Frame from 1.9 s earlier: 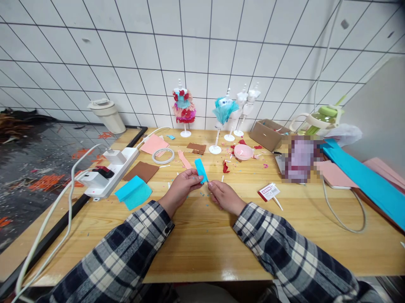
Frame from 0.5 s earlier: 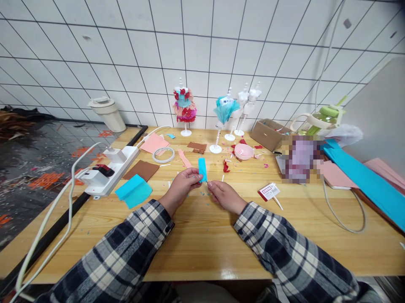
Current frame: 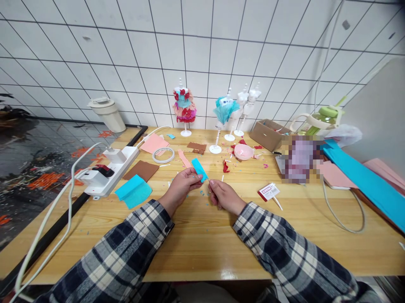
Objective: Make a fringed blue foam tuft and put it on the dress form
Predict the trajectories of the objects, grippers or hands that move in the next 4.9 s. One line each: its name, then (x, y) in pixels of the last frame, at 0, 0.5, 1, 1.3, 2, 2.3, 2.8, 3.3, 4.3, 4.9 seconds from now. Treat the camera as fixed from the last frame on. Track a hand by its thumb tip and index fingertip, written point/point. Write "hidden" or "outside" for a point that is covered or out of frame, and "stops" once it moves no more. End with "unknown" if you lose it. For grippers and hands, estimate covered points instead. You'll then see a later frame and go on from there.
fringed blue crepe paper piece: (199, 170) (200, 170) (199, 169) (202, 170) (202, 170) (202, 171) (200, 168) (201, 171) (210, 178) (212, 182)
small metal thread snips: (209, 180) (209, 180) (207, 180) (207, 181) (207, 182) (207, 183) (211, 178) (218, 179) hidden hidden
left hand: (204, 177)/(201, 174) (205, 178)/(202, 175) (202, 175)/(199, 173) (204, 177)/(199, 174) (204, 177)/(200, 175) (204, 178)/(200, 175) (203, 176)/(198, 172) (202, 178)/(197, 175) (209, 185)/(206, 184) (209, 188)/(207, 186)
right hand: (210, 181)/(210, 193) (209, 181)/(211, 192) (209, 181)/(210, 193) (208, 181)/(210, 193) (208, 182)/(211, 195) (207, 183)/(211, 196) (210, 182)/(210, 185) (215, 182)/(215, 178) (213, 183)/(211, 188) (209, 186)/(211, 182)

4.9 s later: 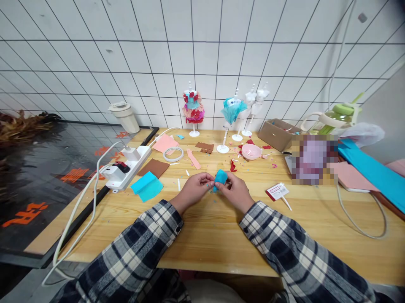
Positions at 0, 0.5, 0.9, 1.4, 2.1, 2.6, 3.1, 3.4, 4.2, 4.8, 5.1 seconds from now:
fringed blue crepe paper piece: (220, 179) (218, 180) (217, 181) (214, 181) (217, 183) (220, 186) (209, 179) (210, 188) (204, 181) (201, 176) (205, 180)
small metal thread snips: hidden hidden hidden hidden hidden hidden hidden hidden (228, 181) (222, 180) (219, 182)
left hand: (216, 184)/(214, 183) (213, 178)/(212, 177) (219, 184)/(216, 180) (213, 177)/(215, 178) (208, 173)/(208, 172) (214, 181)/(213, 173) (206, 173)/(204, 169) (209, 183)/(211, 181) (208, 177)/(208, 173) (207, 176)/(206, 169) (211, 183)/(209, 171)
right hand: (216, 183)/(218, 179) (219, 182)/(220, 185) (218, 183)/(217, 186) (218, 182)/(218, 185) (224, 183)/(221, 182) (222, 182)/(220, 180) (222, 174)/(221, 176) (218, 181)/(216, 183) (229, 181)/(233, 179) (222, 179)/(221, 186) (219, 179)/(219, 192)

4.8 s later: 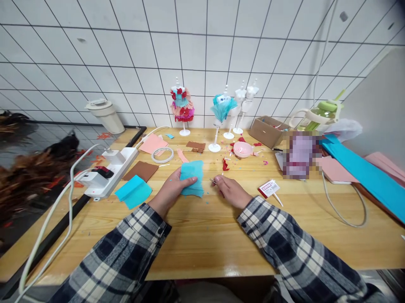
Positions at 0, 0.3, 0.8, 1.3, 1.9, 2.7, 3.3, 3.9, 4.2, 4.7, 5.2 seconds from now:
fringed blue crepe paper piece: (192, 178) (196, 181) stops
left hand: (198, 178)/(197, 170) (203, 185)/(200, 172) (204, 185)/(201, 173) (204, 185)/(200, 171) (204, 185)/(201, 174) stops
right hand: (214, 180)/(213, 187) (211, 180)/(211, 193) (210, 181)/(212, 196) (209, 182)/(216, 196) stops

